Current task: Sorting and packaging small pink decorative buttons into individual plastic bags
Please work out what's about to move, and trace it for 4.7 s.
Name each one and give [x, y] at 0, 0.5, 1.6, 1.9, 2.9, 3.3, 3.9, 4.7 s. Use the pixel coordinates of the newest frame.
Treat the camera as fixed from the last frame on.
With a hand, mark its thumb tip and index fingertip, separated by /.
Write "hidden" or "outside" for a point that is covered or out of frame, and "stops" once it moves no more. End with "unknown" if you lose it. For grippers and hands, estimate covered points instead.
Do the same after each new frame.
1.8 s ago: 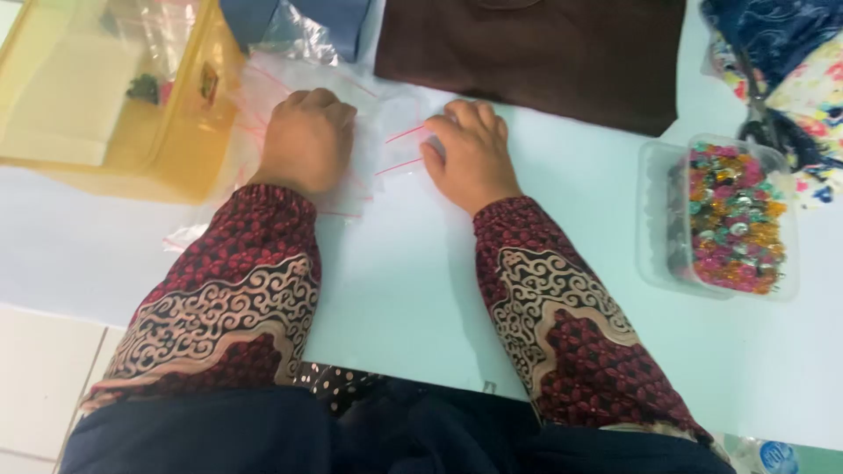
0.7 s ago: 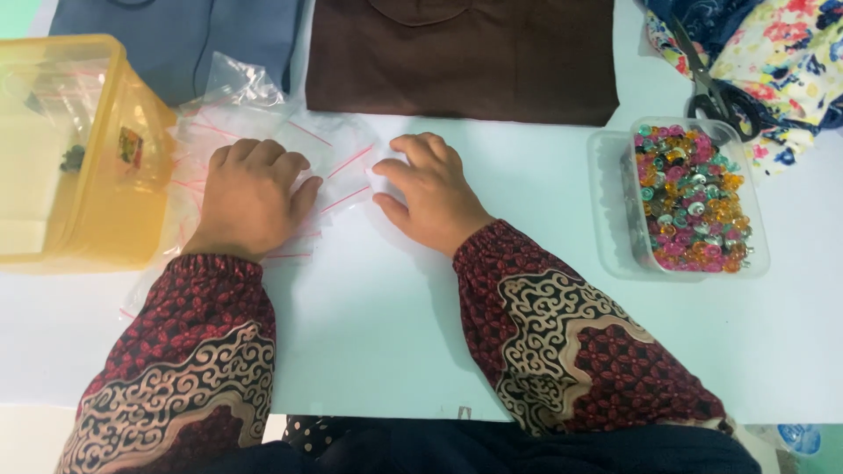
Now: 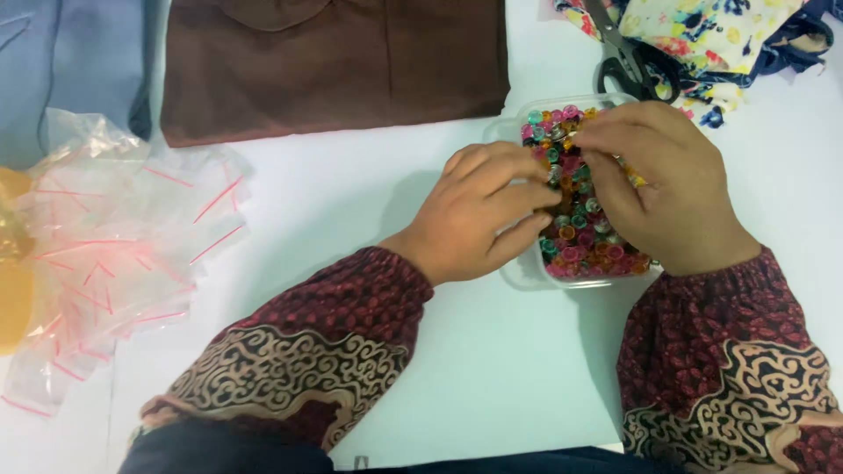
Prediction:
left hand: [545, 214]/[556, 200] [555, 245]/[561, 170] [546, 247]/[562, 197] [545, 245]/[565, 194] [550, 251]/[550, 224] [551, 279]/[557, 256] [548, 236]/[542, 223] [546, 233]/[541, 209]
right hand: [592, 148]/[578, 133] [604, 183]/[573, 163] [647, 198]/[602, 200] [628, 237]/[598, 247] [580, 223]/[585, 209] [593, 243]/[593, 222] [583, 223]/[565, 223] [571, 207]/[557, 175]

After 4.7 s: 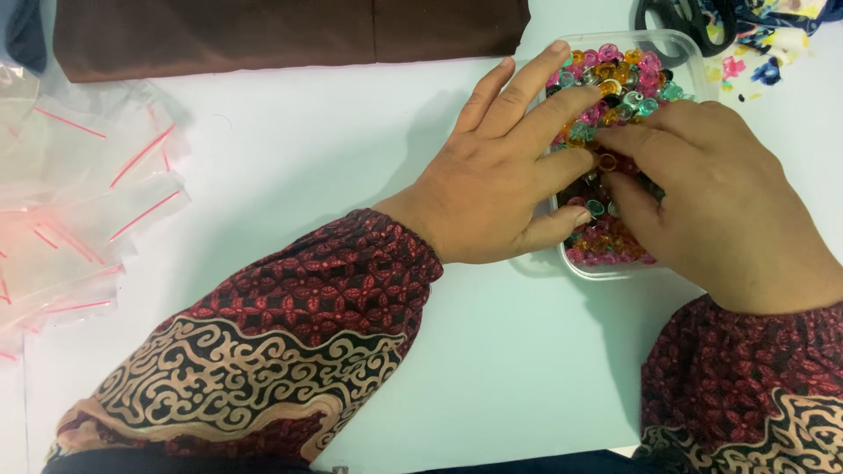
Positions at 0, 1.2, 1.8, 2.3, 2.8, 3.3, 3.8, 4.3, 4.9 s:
pink button: hidden hidden hidden hidden hidden hidden hidden [355, 227] [348, 262]
left hand: [587, 204]/[580, 173] [589, 210]/[589, 171] [385, 253]/[381, 249] [324, 278]/[317, 274] [361, 286]/[366, 290] [587, 208]/[588, 203] [595, 222]/[591, 209] [350, 250]/[350, 237] [333, 275]/[330, 267]
right hand: [613, 171]/[601, 128] [612, 155]/[599, 140] [419, 221]/[413, 216] [327, 278]/[333, 271] [659, 175]/[643, 156] [615, 179]/[615, 161] [623, 171]/[629, 157] [513, 246]/[517, 227] [390, 268]/[378, 252]

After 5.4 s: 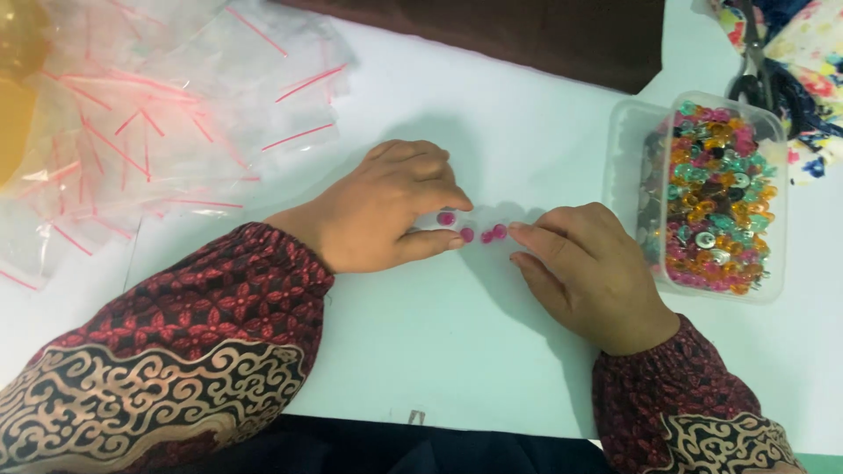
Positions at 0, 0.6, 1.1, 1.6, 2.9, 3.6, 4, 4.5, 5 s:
pink button: hidden hidden hidden hidden [706, 245] [675, 247] [680, 274] [440, 200] hidden
pink button: hidden hidden hidden hidden hidden hidden hidden [516, 276] [487, 215]
left hand: [460, 245]/[467, 212] [687, 304]/[705, 278] [651, 304]/[696, 275] [639, 304]/[692, 275] [695, 256]/[710, 226] [677, 258]/[684, 250] [678, 285]/[694, 279] [446, 203]/[448, 201] [454, 218]/[453, 217]
right hand: [520, 255]/[516, 231] [755, 224]/[766, 197] [756, 228]/[762, 252] [713, 236]/[706, 215] [708, 252]/[705, 246] [697, 255]/[675, 254] [694, 253]/[688, 257] [517, 280]/[519, 273] [488, 215]/[484, 206]

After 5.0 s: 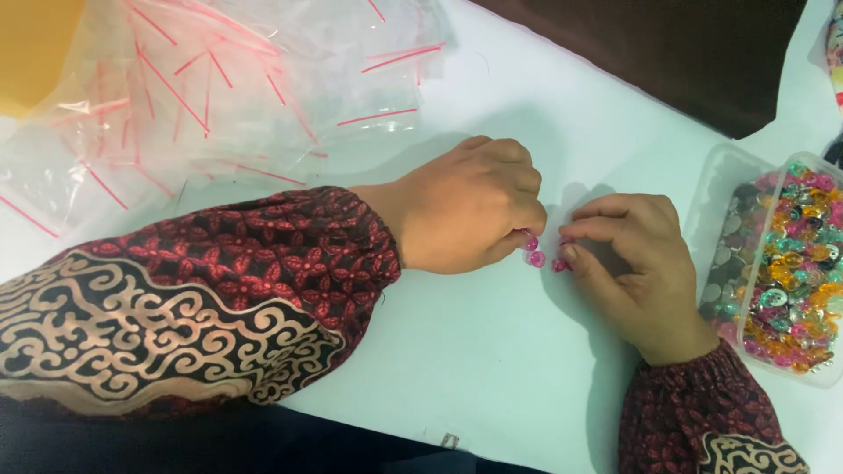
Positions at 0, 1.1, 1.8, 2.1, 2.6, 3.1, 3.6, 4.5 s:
pink button: [566, 242] [586, 267] stops
pink button: hidden hidden hidden hidden hidden hidden [703, 293] [557, 214]
left hand: [527, 237]/[524, 235] [596, 313]/[618, 306] [779, 323]/[762, 307] [761, 304]/[739, 300] [808, 311]/[801, 317] [777, 299]/[768, 306] [676, 288]/[699, 295] [540, 209]/[555, 215]
right hand: [568, 244]/[565, 232] [771, 310]/[756, 298] [810, 331]/[812, 361] [800, 332]/[786, 333] outside outside [829, 348]/[825, 351] [609, 247]/[585, 226]

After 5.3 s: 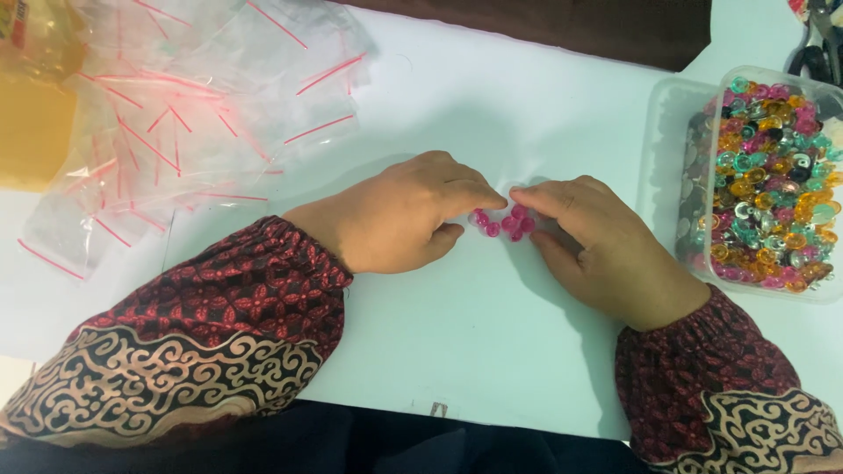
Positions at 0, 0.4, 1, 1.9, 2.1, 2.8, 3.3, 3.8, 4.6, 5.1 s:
left hand: [455, 224]/[500, 210] [464, 238]/[500, 216] [454, 221]/[474, 195] [581, 280]/[595, 258] [678, 323]/[699, 299] [682, 302]/[739, 274] [680, 281]/[710, 249] [674, 280]/[710, 249] [662, 281]/[702, 251] [663, 280]/[701, 251]
right hand: [539, 235]/[510, 193] [539, 235]/[510, 203] [539, 235]/[511, 220] outside/[839, 164] outside/[827, 187] [828, 221]/[792, 229] [728, 265]/[737, 270] [758, 231]/[753, 197] [743, 238]/[728, 237] [766, 233]/[752, 230]

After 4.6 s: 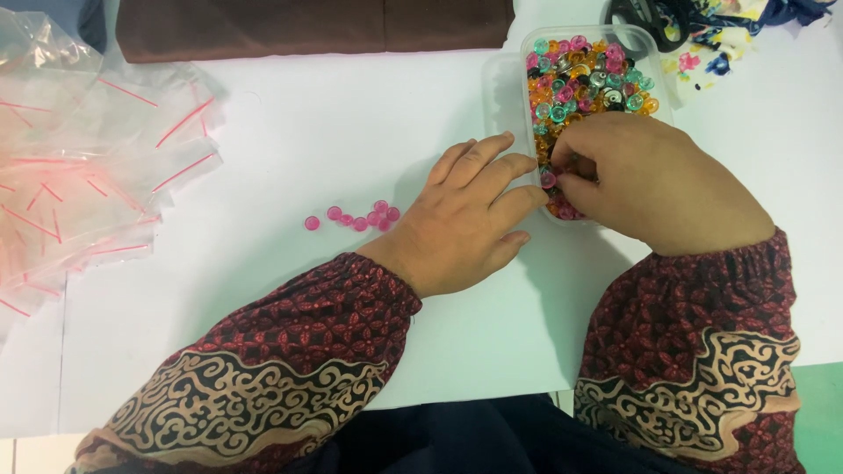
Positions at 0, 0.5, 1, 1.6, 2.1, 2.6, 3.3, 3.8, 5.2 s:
pink button: hidden [565, 166] [549, 176] [545, 147] [361, 160] [344, 190] [351, 187] stops
left hand: [520, 233]/[538, 198] [521, 233]/[538, 198] [519, 234]/[536, 198] [496, 237]/[510, 218] [297, 177]/[300, 154] [308, 193]/[315, 172] [314, 204]/[338, 203] [312, 214]/[354, 220] [316, 214]/[340, 218]
right hand: [571, 178]/[565, 181] [579, 168]/[570, 169] [549, 191]/[559, 197] [547, 151]/[549, 142] [376, 160]/[353, 148] [378, 182]/[343, 179] [386, 181]/[349, 173] [396, 180]/[365, 186] [407, 165]/[351, 148]

